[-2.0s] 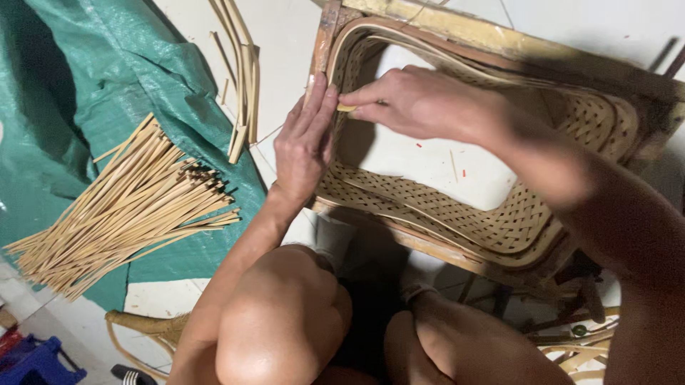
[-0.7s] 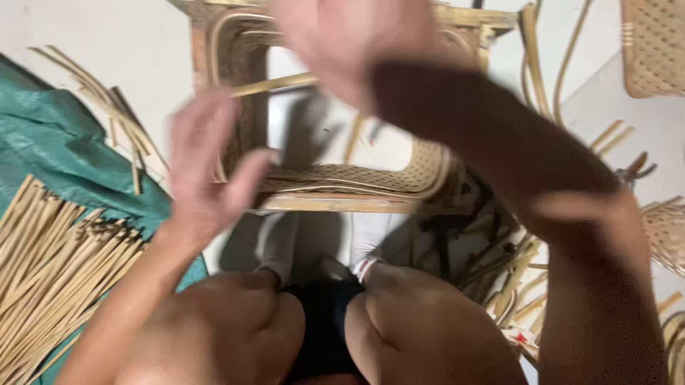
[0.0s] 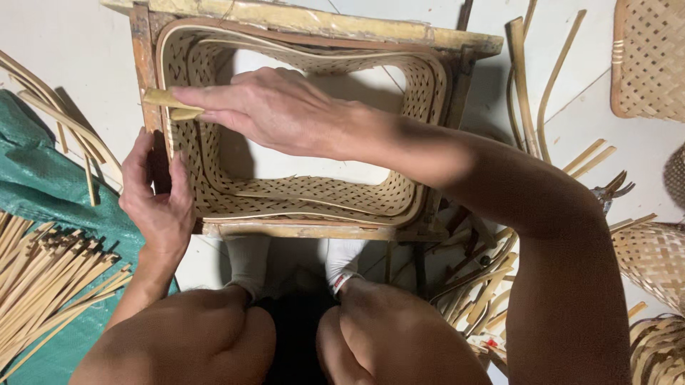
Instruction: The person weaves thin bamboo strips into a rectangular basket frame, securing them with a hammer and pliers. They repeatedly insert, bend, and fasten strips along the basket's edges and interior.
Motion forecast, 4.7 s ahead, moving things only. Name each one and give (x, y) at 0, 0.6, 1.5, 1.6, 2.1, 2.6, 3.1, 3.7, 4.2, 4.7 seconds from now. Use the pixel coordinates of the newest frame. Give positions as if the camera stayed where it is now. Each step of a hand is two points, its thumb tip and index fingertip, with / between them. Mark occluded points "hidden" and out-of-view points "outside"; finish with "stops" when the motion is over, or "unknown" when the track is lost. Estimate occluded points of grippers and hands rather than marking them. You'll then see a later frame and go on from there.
dark metal hammer: (420, 265) (420, 265) (420, 265) (420, 265) (442, 249) (279, 143) (178, 92) outside (211, 192) (428, 207)
long curved bamboo strip: (166, 98) (227, 143) (344, 88) stops
left hand: (178, 156)/(147, 137) (190, 169)/(170, 133) (195, 178)/(190, 152) (192, 172)/(186, 154) (174, 176)/(167, 155) (197, 165)/(191, 142) (200, 161)/(192, 137) (209, 162)/(174, 134) (158, 164)/(175, 149) (292, 221)/(286, 172)
right hand: (208, 125)/(170, 96) (223, 163)/(203, 149) (510, 191)/(527, 175) (524, 233)/(528, 229) (435, 255)/(440, 244) (324, 181)/(321, 150) (220, 122)/(213, 87) (230, 34)/(227, 12) (255, 219)/(237, 176) (432, 246)/(435, 225)

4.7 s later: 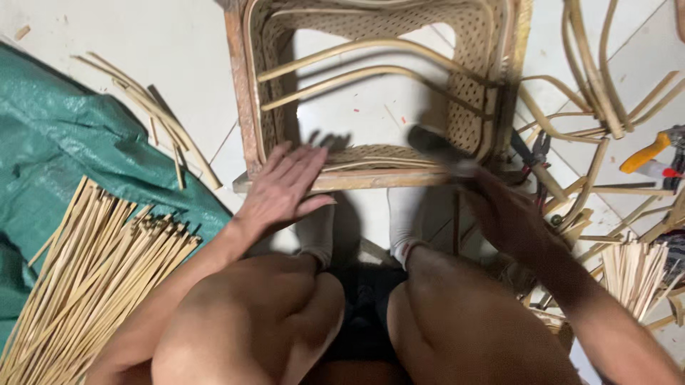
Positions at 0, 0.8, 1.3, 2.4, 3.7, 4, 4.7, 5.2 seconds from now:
dark metal hammer: (455, 163) (498, 174) (525, 111) hidden hidden hidden hidden hidden
short bent bamboo strip: hidden hidden hidden hidden (167, 110) (188, 91) (363, 88) (442, 106)
left hand: (327, 194)/(315, 147) (346, 189)/(349, 155) (366, 141)/(362, 109) (131, 144)/(131, 149) (162, 158)/(161, 157) (191, 121)/(181, 129) (336, 129)/(345, 101) (361, 192)/(360, 163)
right hand: (466, 202)/(465, 180) (496, 210)/(502, 185) (521, 148)/(516, 128) (499, 179)/(504, 170) (485, 124)/(487, 120) (441, 121)/(441, 102) (389, 13)/outside (465, 0)/outside

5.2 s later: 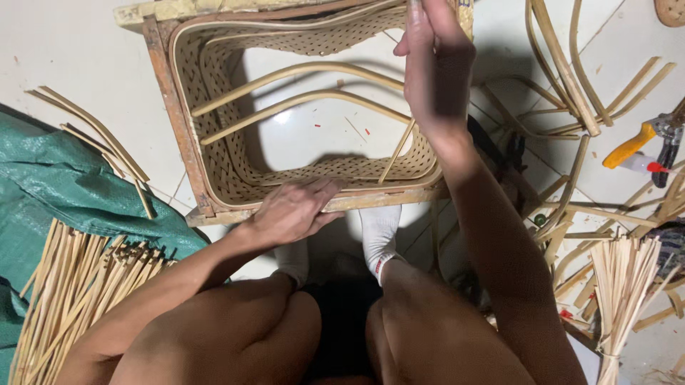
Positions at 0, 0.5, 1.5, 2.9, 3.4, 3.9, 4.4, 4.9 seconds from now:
long knife with dark blade and wooden handle: (503, 166) (503, 166) (517, 171) (472, 231) (456, 229) (509, 247) (507, 201) (496, 214)
short bent bamboo strip: (411, 126) (415, 128) (395, 210) stops
left hand: (337, 212)/(336, 181) (345, 210)/(341, 184) (339, 188)/(338, 180) (342, 196)/(335, 178) (348, 211)/(347, 173) (353, 215)/(364, 174) (357, 198)/(354, 173) (361, 212)/(353, 169)
right hand: (419, 18)/outside (442, 9)/(428, 23) (501, 208)/(512, 202) (427, 230)/(415, 203) (434, 238)/(419, 205) (478, 251)/(459, 211) (475, 214)/(460, 195) (474, 224)/(461, 189)

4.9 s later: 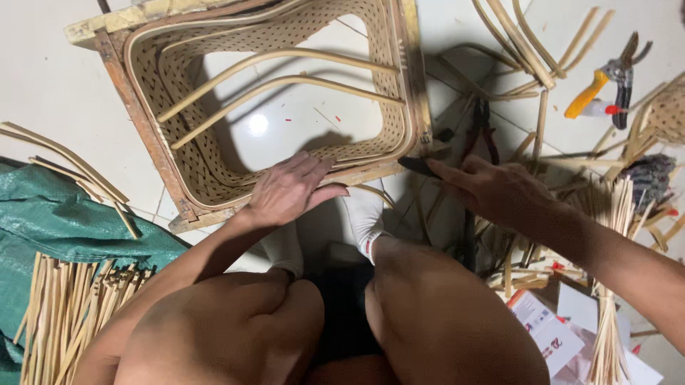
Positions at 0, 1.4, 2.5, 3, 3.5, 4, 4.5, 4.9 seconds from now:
long knife with dark blade and wooden handle: (466, 182) hidden (499, 158) (529, 137) outside outside outside outside
left hand: (341, 199)/(328, 160) (309, 209)/(296, 176) (310, 36)/(263, 6) (289, 44)/outside (276, 45)/(263, 14) (284, 44)/(262, 14) (293, 48)/(251, 2) (296, 44)/(255, 3)
right hand: (448, 195)/(431, 164) (473, 172)/(491, 149) (498, 174)/(507, 165) (523, 150)/(529, 135) (378, 8)/outside outside outside outside

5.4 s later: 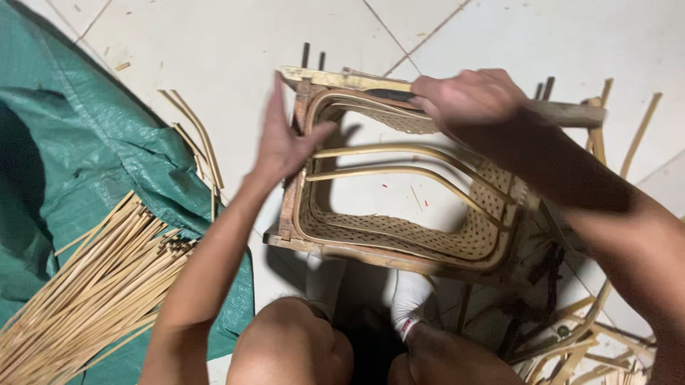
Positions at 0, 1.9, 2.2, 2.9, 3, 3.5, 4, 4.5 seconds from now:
long knife with dark blade and wooden handle: (476, 107) (584, 247) (583, 276) stops
short bent bamboo strip: (443, 288) (443, 288) (443, 288) (465, 258) (469, 253) (491, 223) (500, 204) (506, 202)
right hand: (418, 106)/(421, 101) (568, 229)/(584, 218) (498, 308)/(501, 293) (449, 294)/(451, 287) (509, 261)/(512, 253) (512, 138)/(518, 115) (493, 133)/(500, 115) (483, 135)/(487, 118)

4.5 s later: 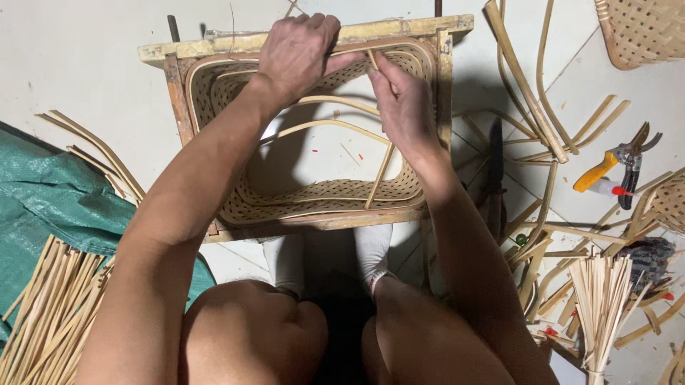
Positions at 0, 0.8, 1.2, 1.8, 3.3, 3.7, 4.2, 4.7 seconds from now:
short bent bamboo strip: (392, 139) (388, 176) stops
short bent bamboo strip: hidden hidden (109, 166) (139, 176) (377, 157) (370, 142) (376, 144) (364, 156)
left hand: (361, 62)/(319, 48) (240, 59)/(219, 49) (163, 196)/(147, 197) (174, 207)/(171, 210) (338, 240)/(335, 212) (333, 158)/(325, 131) (336, 60)/(301, 44) (283, 59)/(261, 38)
right hand: (374, 74)/(377, 53) (381, 73)/(388, 58) (382, 96)/(377, 92) (305, 122)/(302, 111) (361, 78)/(359, 53) (349, 76)/(346, 55) (349, 78)/(348, 60) (342, 81)/(353, 71)

